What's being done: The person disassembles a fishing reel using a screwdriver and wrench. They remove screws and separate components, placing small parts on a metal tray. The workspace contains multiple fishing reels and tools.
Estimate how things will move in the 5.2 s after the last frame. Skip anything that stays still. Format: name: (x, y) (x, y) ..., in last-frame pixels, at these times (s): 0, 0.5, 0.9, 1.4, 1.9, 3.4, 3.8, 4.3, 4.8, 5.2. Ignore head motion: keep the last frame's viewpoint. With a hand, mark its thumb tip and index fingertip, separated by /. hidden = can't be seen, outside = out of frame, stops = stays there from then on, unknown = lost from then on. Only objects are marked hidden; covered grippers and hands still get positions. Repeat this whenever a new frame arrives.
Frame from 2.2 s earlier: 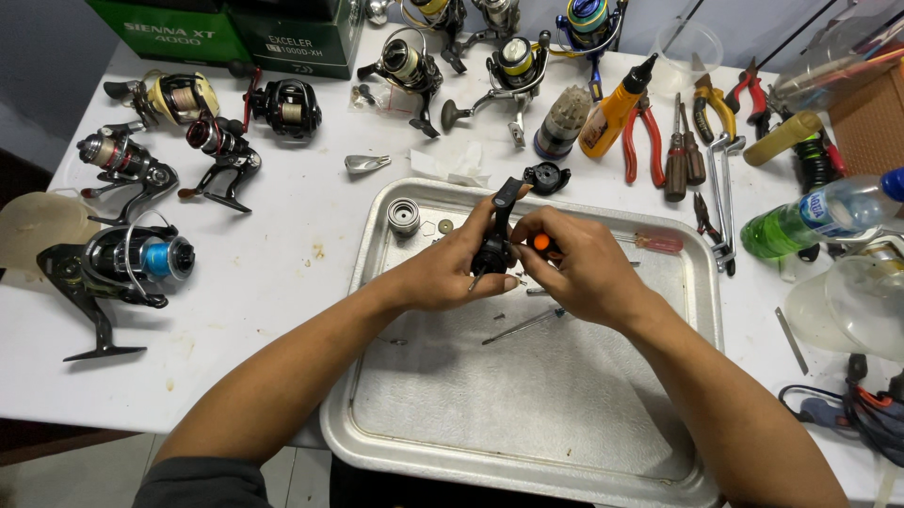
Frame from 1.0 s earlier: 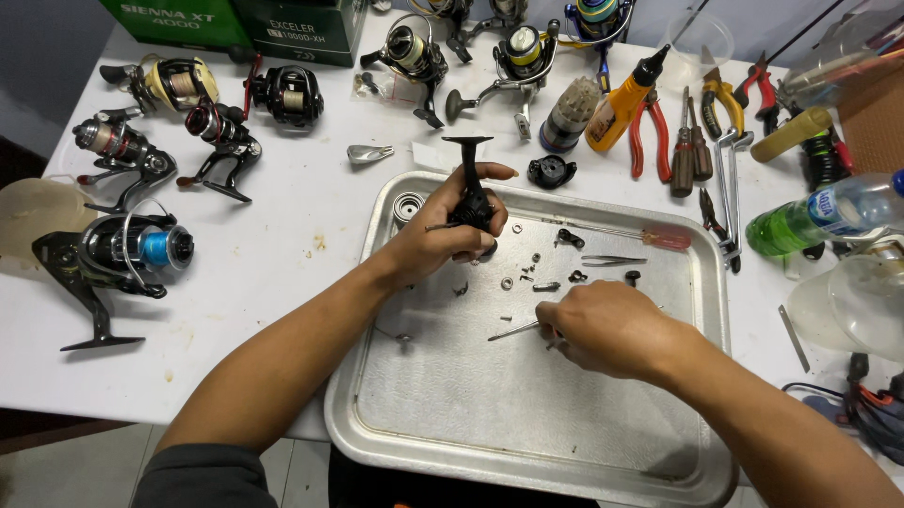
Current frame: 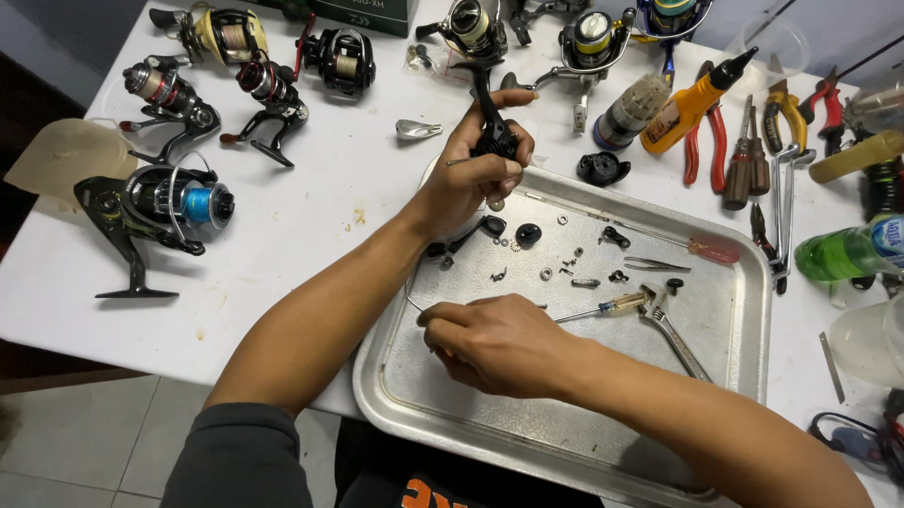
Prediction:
orange and black screwdriver: (563, 313) (556, 285) (551, 263) (577, 192) (705, 208) (801, 221) (670, 266) (710, 250) (741, 237) (763, 265)
black reel body half with foot: (490, 123) (495, 125) (474, 119) (460, 119) (470, 127) (518, 159) (552, 201) (574, 235) (547, 184) (539, 177)
black reel gearbox half with shaft: (492, 147) (496, 151) (477, 143) (467, 144) (477, 151) (518, 190) (543, 231) (554, 258) (539, 211) (531, 203)
left hand: (512, 171)/(531, 99) (520, 174)/(534, 102) (503, 164)/(505, 100) (496, 163)/(494, 99) (504, 172)/(503, 106) (529, 216)/(559, 140) (547, 263)/(599, 180) (572, 295)/(610, 210) (554, 235)/(584, 162) (542, 228)/(575, 154)
right hand: (445, 352)/(447, 344) (484, 320)/(475, 319) (539, 271)/(544, 258) (567, 198)/(566, 187) (682, 219)/(686, 207) (764, 214)/(752, 206) (628, 249)/(628, 225) (579, 260)/(588, 254) (705, 233)/(725, 240) (742, 281)/(749, 283)

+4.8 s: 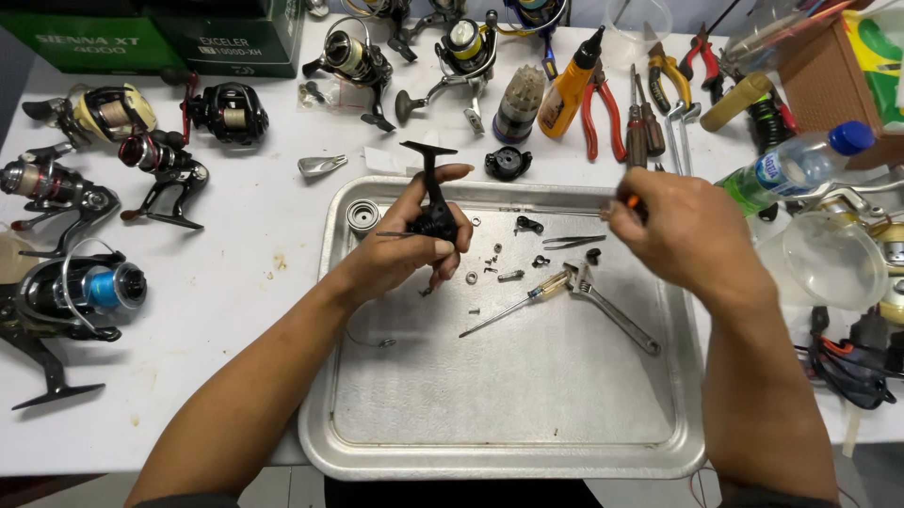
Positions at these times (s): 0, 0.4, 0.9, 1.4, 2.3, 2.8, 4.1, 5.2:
orange and black screwdriver: (634, 205) (671, 224) (657, 215) (655, 225) (495, 259) (487, 267) (506, 236) (493, 231)
black reel body half with foot: (432, 199) (423, 194) (423, 195) (419, 196) (444, 205) (451, 209) (430, 196) (418, 187)
black reel gearbox half with shaft: (432, 226) (423, 220) (424, 222) (422, 224) (445, 242) (443, 255) (430, 239) (423, 230)
left hand: (449, 246)/(464, 170) (437, 241)/(455, 165) (429, 238)/(458, 166) (422, 238)/(455, 163) (451, 225)/(470, 176) (451, 217)/(481, 196) (442, 214)/(459, 190) (440, 208)/(442, 191)
right hand: (602, 208)/(624, 210) (656, 243)/(665, 243) (638, 236)/(650, 230) (654, 246)/(656, 246) (459, 258)/(458, 232) (461, 252)/(454, 249) (497, 222)/(489, 224) (521, 213)/(500, 193)

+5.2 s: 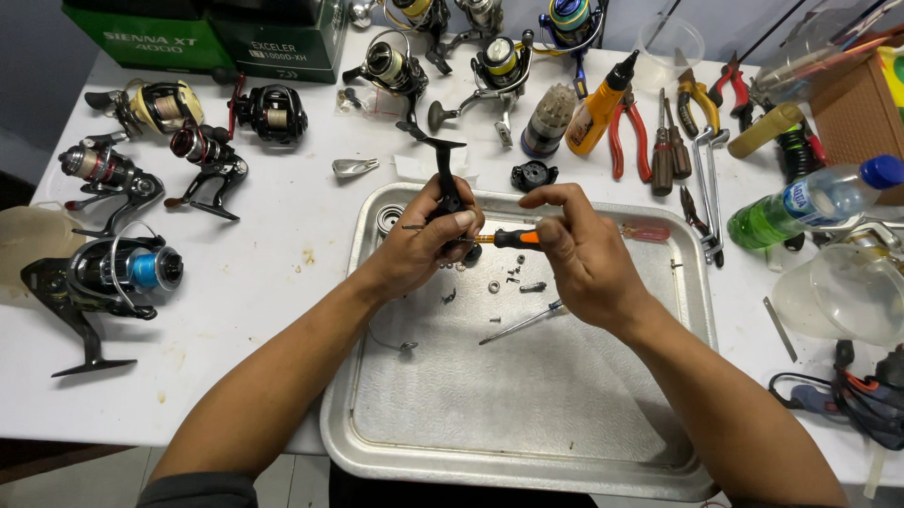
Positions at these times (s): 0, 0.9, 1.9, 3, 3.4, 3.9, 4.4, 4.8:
orange and black screwdriver: (520, 238) (520, 240) (532, 229) (516, 249) (511, 254) (498, 286) (494, 288) (683, 222)
black reel body half with foot: (449, 192) (450, 190) (456, 199) (464, 202) (465, 204) (445, 192) stops
black reel gearbox half with shaft: (451, 233) (451, 233) (456, 243) (467, 246) (468, 249) (451, 235) stops
left hand: (470, 213)/(472, 197) (470, 214)/(475, 196) (476, 217)/(482, 202) (481, 215)/(486, 213) (484, 216)/(489, 221) (463, 189)/(464, 195) (464, 193)/(468, 198) (469, 202)/(463, 211)
right hand: (550, 222)/(529, 203) (537, 230)/(521, 224) (531, 234)/(542, 197) (470, 254)/(469, 249) (484, 250)/(485, 254) (494, 293)/(489, 288) (500, 306)/(492, 287) (669, 237)/(680, 243)

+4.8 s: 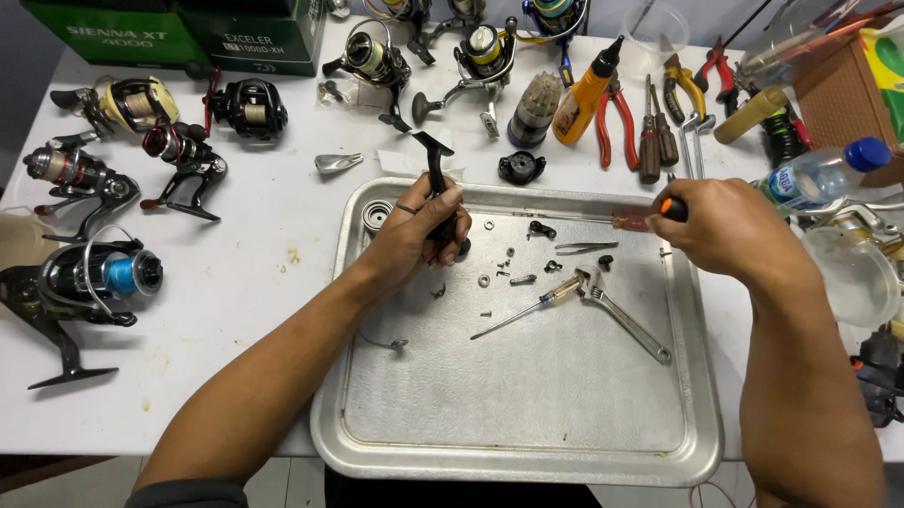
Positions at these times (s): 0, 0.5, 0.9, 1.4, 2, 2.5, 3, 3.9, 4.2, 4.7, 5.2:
orange and black screwdriver: (672, 209) (670, 222) (498, 305) (522, 253) (538, 184) (559, 234) (562, 246) (560, 250) (569, 234) (589, 224) (587, 220)
black reel body half with foot: (438, 186) (441, 184) (431, 181) (416, 175) (423, 182) (486, 245) (503, 242) (506, 261) (505, 253) (513, 233) (508, 226)
black reel gearbox half with shaft: (442, 230) (443, 229) (435, 223) (423, 214) (423, 218) (465, 266) (470, 258) (472, 276) (464, 255) (446, 231) (442, 224)
left hand: (457, 194)/(451, 203) (459, 193)/(453, 204) (448, 181)/(454, 186) (428, 173)/(438, 179) (421, 169)/(443, 175) (451, 258)/(503, 254) (511, 284)/(512, 227) (481, 231)/(503, 269) (463, 196)/(495, 249) (431, 174)/(477, 215) (427, 176)/(471, 204)
right hand: (659, 224)/(670, 229) (637, 237)/(639, 227) (507, 320)/(493, 306) (522, 274)/(517, 253) (520, 197)/(520, 182) (515, 239)/(542, 188) (523, 240)/(526, 214) (528, 237)/(533, 253) (536, 224)/(536, 243) (551, 220)/(545, 215) (544, 221)/(540, 210)

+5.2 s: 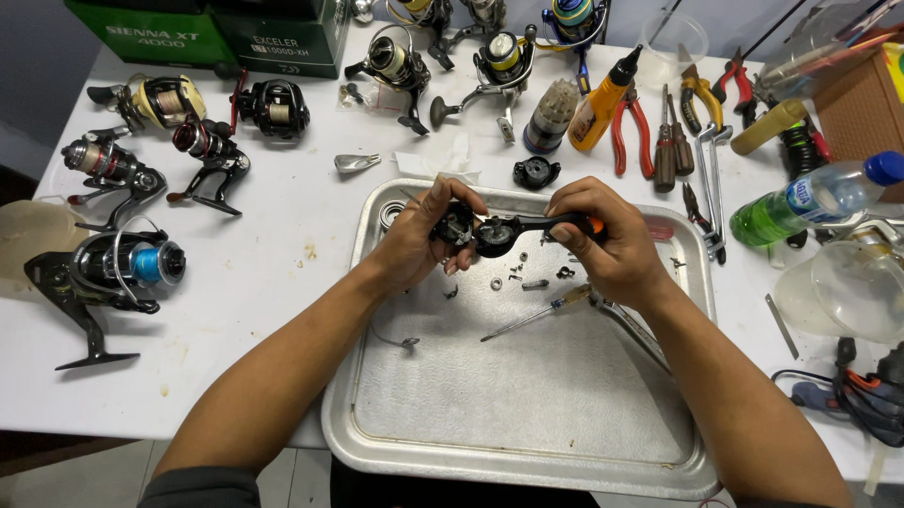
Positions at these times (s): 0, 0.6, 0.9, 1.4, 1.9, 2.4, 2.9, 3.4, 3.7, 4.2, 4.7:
orange and black screwdriver: (596, 226) (598, 228) (598, 229) (598, 235) hidden hidden hidden (618, 232) (616, 232) (612, 232) (607, 233)
black reel body half with foot: (518, 229) (518, 232) (518, 233) (516, 232) (519, 216) (521, 220) (540, 210) (553, 200) (539, 213) (531, 221) (532, 207)
black reel gearbox half with shaft: (453, 226) (455, 231) (454, 234) (453, 235) (455, 238) (455, 239) (461, 246) (485, 310) (498, 369) (501, 374) (487, 364)
silver drive gear: (493, 233) (496, 237) (495, 237) (496, 230) hidden hidden hidden hidden hidden hidden (515, 196)
left hand: (441, 178)/(483, 207) (443, 187)/(484, 211) (438, 189)/(482, 217) (444, 191)/(484, 214) (454, 200)/(486, 205) (451, 200)/(489, 213) (454, 205)/(485, 217) (524, 346)/(500, 338) (529, 420)/(503, 378) (536, 417)/(548, 343) (508, 240)/(490, 219)
right hand: (554, 225)/(550, 214) (556, 225)/(551, 218) (555, 228)/(550, 220) (553, 230)/(547, 224) (557, 206)/(555, 241) (560, 204)/(555, 241) (585, 189)/(573, 229) (600, 180)/(588, 220) (581, 191)/(573, 232) (573, 203)/(570, 236) (570, 208)/(565, 223)

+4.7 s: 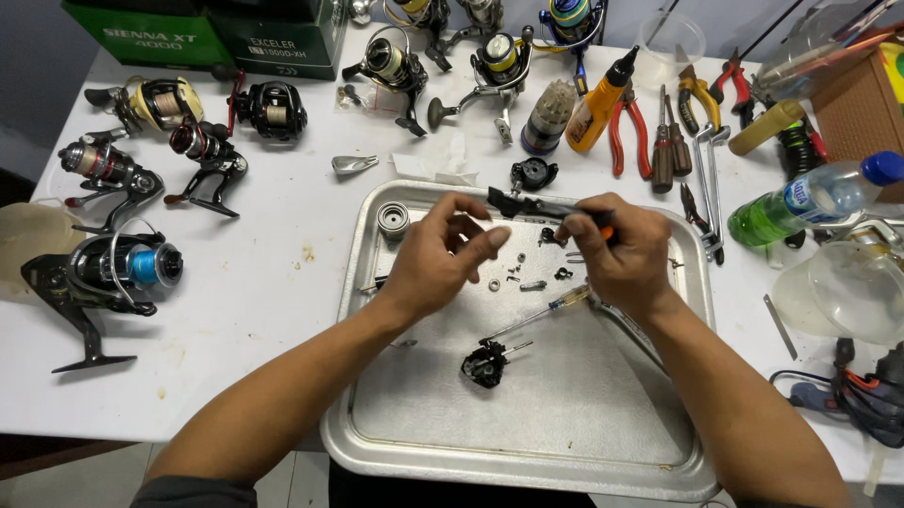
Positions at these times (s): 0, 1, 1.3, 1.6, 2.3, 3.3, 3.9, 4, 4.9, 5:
orange and black screwdriver: (606, 233) (572, 266) (567, 269) (574, 265) (618, 240) (616, 235) (603, 243) (596, 250) (574, 259) (571, 259)
black reel body half with foot: (531, 207) (506, 280) (508, 281) (506, 280) (478, 265) (483, 271) (493, 276) (499, 276) (506, 281) (506, 281)
silver drive gear: (514, 196) (518, 253) (519, 256) (522, 251) (555, 232) (555, 236) (542, 246) (531, 249) (517, 255) (517, 254)
left hand: (506, 240)/(489, 219) (506, 252)/(520, 221) (510, 259)/(522, 230) (501, 247)/(518, 222) (449, 220)/(515, 221) (448, 233)/(511, 226) (462, 246)/(516, 230) (471, 248)/(514, 229) (498, 260)/(513, 226) (498, 260)/(511, 226)
right hand: (568, 208)/(564, 223) (520, 258)/(522, 236) (518, 256)/(517, 245) (526, 252)/(526, 244) (562, 237)/(563, 224) (567, 243)/(565, 225) (550, 253)/(547, 236) (539, 256)/(538, 238) (520, 255)/(518, 246) (521, 256)/(518, 244)

